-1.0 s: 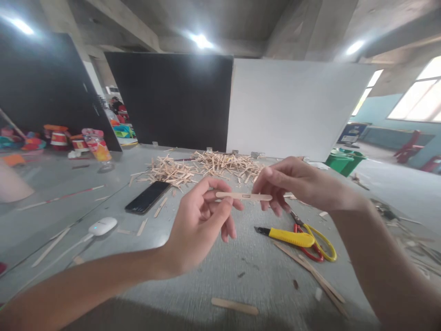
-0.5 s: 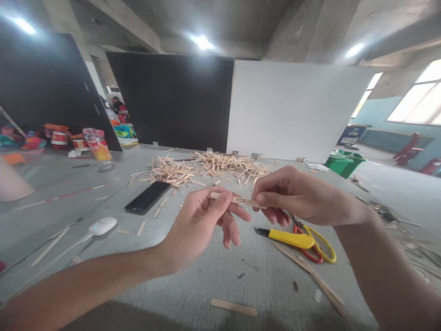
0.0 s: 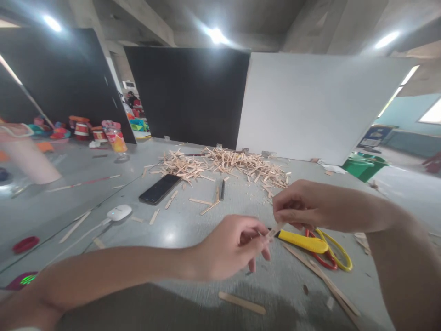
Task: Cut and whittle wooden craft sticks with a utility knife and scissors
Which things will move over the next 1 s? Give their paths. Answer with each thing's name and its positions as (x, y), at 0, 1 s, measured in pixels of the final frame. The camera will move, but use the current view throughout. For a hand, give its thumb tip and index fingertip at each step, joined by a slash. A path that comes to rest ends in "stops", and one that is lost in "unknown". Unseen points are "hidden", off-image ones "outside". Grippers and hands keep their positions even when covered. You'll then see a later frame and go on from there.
left hand: (273, 238)/(268, 253) (216, 246)/(234, 230)
right hand: (274, 219)/(298, 232) (276, 168)/(263, 154)

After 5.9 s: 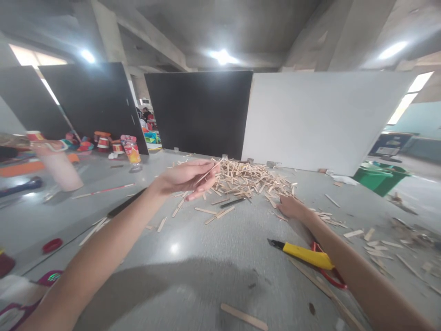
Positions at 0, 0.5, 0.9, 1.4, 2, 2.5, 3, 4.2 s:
plain wooden craft stick: (207, 173) (228, 194) (258, 271) (255, 259) (255, 259) (255, 259) (256, 259) (259, 266)
black pencil: (232, 202) (232, 202) (232, 202) (232, 202) (259, 213) (300, 244) (300, 262) (298, 264)
left hand: (217, 167)/(210, 176) (237, 197)/(227, 199) (255, 267)/(251, 272) (238, 245)/(248, 247) (248, 218)/(245, 219) (269, 296)/(256, 275) (268, 309)/(276, 285) (272, 320)/(267, 290)

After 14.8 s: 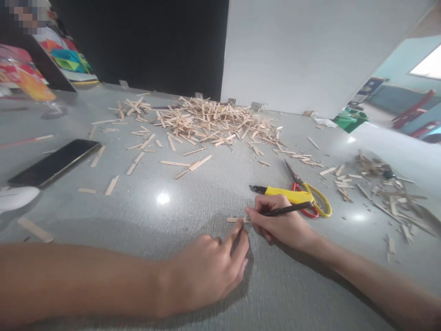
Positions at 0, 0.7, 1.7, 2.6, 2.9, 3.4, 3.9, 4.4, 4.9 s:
plain wooden craft stick: (241, 220) (241, 220) (241, 220) (241, 220) (247, 220) (245, 223) (243, 225) (242, 226) (250, 240)
black pencil: (284, 210) (284, 210) (285, 208) (284, 207) (288, 212) (250, 165) stops
yellow utility knife: (283, 194) (283, 194) (283, 194) (283, 194) (283, 194) (278, 193) (315, 195) (285, 203) (302, 195)
right hand: (245, 210)/(262, 224) (247, 209)/(264, 224) (250, 211)/(264, 225) (248, 212)/(264, 224) (251, 197)/(256, 203) (294, 196)/(282, 201) (305, 188)/(308, 183) (276, 218)/(287, 224) (272, 200)/(271, 198)

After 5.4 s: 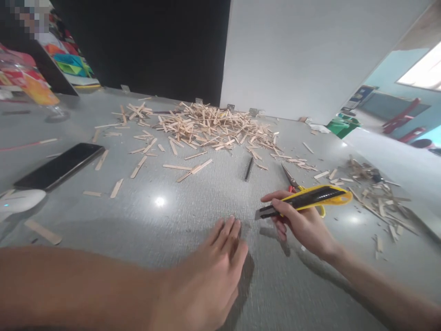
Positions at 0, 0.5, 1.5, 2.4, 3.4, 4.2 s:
yellow utility knife: (305, 200) (302, 225) (301, 231) (306, 244) hidden (311, 247)
left hand: (239, 277)/(244, 244) (242, 260)/(255, 233) (247, 265)/(258, 237) (254, 291)/(262, 248) (247, 281)/(264, 246) (246, 279)/(264, 244)
right hand: (268, 198)/(265, 206) (254, 220)/(261, 231) (253, 221)/(257, 230) (254, 226)/(261, 236) unknown

